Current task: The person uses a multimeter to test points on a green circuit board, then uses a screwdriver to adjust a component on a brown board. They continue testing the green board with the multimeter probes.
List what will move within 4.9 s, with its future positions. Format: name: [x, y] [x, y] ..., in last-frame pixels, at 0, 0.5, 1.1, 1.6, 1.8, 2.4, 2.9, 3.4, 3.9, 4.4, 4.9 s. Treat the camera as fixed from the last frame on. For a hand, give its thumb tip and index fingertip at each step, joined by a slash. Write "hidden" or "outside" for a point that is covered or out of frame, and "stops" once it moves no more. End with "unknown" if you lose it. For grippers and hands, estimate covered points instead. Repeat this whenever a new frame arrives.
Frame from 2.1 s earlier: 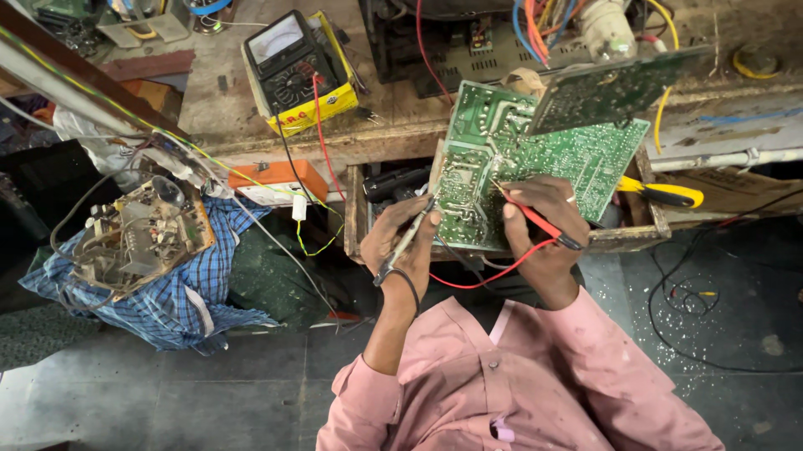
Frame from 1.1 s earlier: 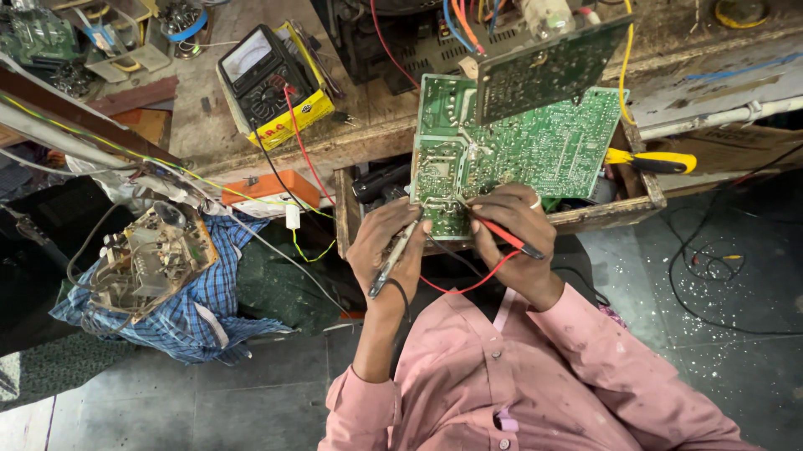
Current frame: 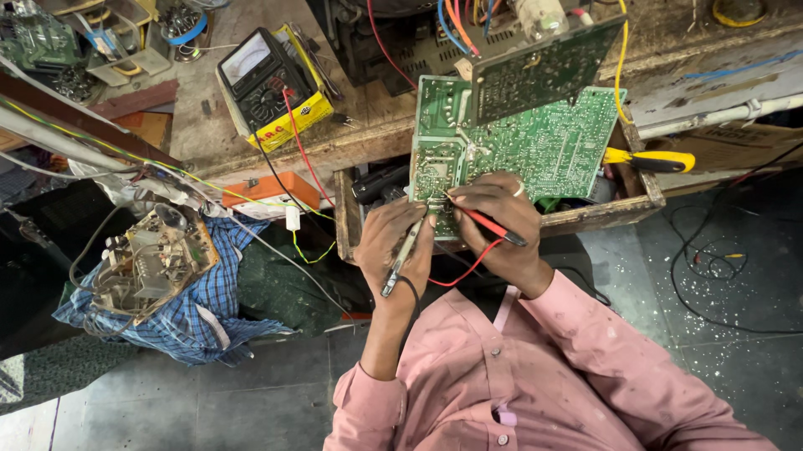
red multimeter probe: [489, 224] [484, 225] [484, 220] [485, 225] [514, 220] [500, 229] stops
left hand: [430, 218]/[421, 209] [429, 219]/[420, 212] [429, 217]/[419, 209] [425, 219]/[419, 214] [429, 220]/[418, 213] [440, 222]/[428, 213] [445, 222]/[437, 212] stops
right hand: [457, 210]/[460, 199] [453, 211]/[457, 202] [452, 209]/[453, 200] [456, 213]/[455, 203] [482, 205]/[488, 198] [466, 215]/[472, 206] stops

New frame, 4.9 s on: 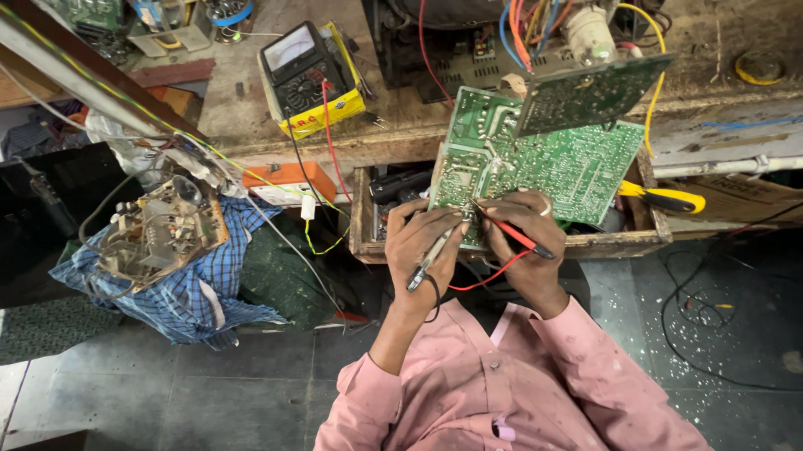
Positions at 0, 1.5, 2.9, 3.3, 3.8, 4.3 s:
grey and black multimeter probe: [430, 257] [437, 254] [418, 254] [403, 247] stops
left hand: [463, 225]/[460, 216] [466, 224]/[462, 213] [453, 223]/[442, 214] [438, 218]/[426, 211] stops
right hand: [486, 223]/[491, 212] [486, 224]/[491, 214] [483, 222]/[486, 209] [482, 220]/[485, 209] [478, 214]/[482, 200] [480, 212]/[483, 197]

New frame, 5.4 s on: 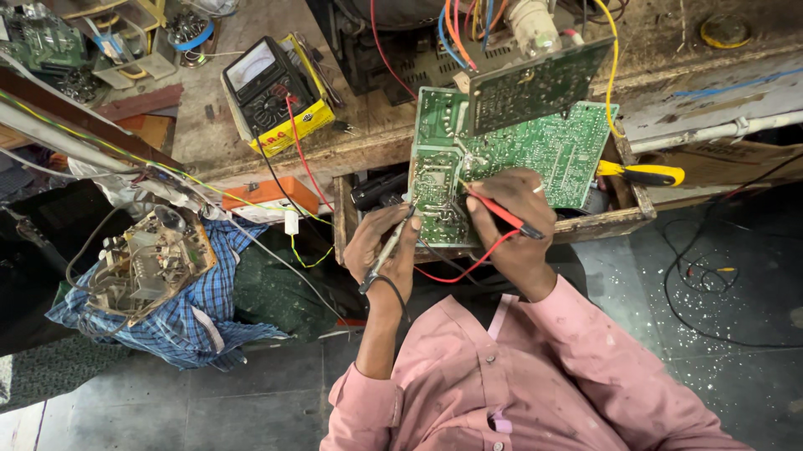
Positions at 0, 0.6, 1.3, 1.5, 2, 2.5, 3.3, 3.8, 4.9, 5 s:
red multimeter probe: [501, 212] [534, 209] [537, 202] [537, 201] [535, 197] [539, 194] [538, 203] [538, 198] [546, 207] [545, 207]
grey and black multimeter probe: [388, 249] [388, 250] [444, 231] [457, 223] [465, 217] [469, 211] [468, 212] [472, 209] [355, 259] [355, 264]
left hand: [417, 219]/[404, 210] [418, 219]/[406, 211] [474, 200]/[468, 187] [480, 195]/[479, 183] [492, 192]/[489, 179] [489, 196]/[486, 174] [494, 186]/[486, 169] [490, 190]/[491, 170] [383, 227]/[368, 221] [383, 234]/[367, 228]
right hand: [470, 198]/[476, 186] [504, 193]/[513, 184] [506, 184]/[515, 174] [507, 183]/[516, 172] [506, 183]/[514, 169] [507, 178]/[511, 167] [508, 187]/[513, 175] [507, 181]/[512, 176] [512, 192]/[522, 185] [511, 192]/[521, 185]

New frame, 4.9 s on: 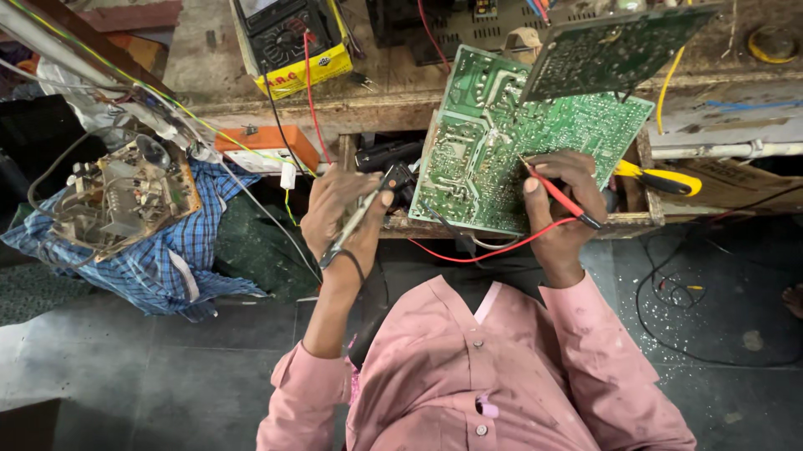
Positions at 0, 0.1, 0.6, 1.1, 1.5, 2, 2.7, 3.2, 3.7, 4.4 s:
red multimeter probe: [561, 197] [560, 197] [556, 198] [551, 204] [536, 220] [520, 229] [515, 230] [516, 226] [516, 230] [502, 232]
grey and black multimeter probe: [355, 222] [354, 227] [373, 240] [434, 276] [422, 273] [429, 262] [426, 259] [429, 255] [423, 262] [417, 260]
left hand: [389, 192]/[375, 183] [387, 200]/[372, 191] [410, 214]/[392, 201] [457, 252]/[462, 231] [450, 243]/[446, 227] [455, 234]/[453, 221] [453, 234]/[452, 221] [455, 233]/[454, 220] [453, 235]/[449, 222] [441, 231]/[440, 221]
right hand: [528, 176]/[540, 171] [527, 177]/[539, 171] [524, 179]/[536, 174] [523, 186]/[534, 181] [505, 203]/[512, 194] [486, 213]/[493, 205] [483, 215]/[487, 208] [484, 212]/[486, 201] [481, 214]/[487, 204] [469, 221]/[473, 207]

